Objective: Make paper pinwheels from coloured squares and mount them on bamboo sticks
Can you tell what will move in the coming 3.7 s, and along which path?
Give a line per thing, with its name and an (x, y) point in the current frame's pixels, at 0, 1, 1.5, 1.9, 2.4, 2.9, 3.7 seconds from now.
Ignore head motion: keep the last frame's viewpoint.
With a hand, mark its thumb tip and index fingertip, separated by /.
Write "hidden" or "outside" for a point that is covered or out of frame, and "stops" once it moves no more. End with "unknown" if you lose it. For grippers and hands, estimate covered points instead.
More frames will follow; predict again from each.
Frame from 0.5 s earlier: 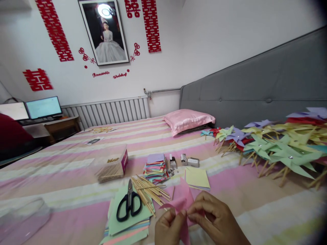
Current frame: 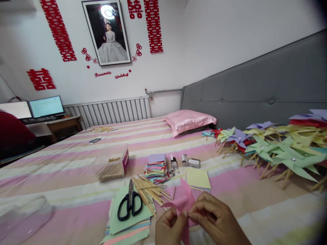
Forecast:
pink paper pinwheel: (184, 206) (185, 206) (188, 207) (189, 207) (191, 207) (193, 207) (195, 212)
left hand: (189, 210)/(183, 221) (188, 211)/(184, 222) (190, 211)/(186, 221) (189, 211)/(187, 218) (190, 211)/(189, 219) stops
right hand: (190, 211)/(190, 219) (191, 211)/(194, 221) (192, 209)/(197, 206) (191, 210)/(186, 208) (192, 211)/(184, 207) (191, 210)/(187, 207) (191, 215)/(192, 216)

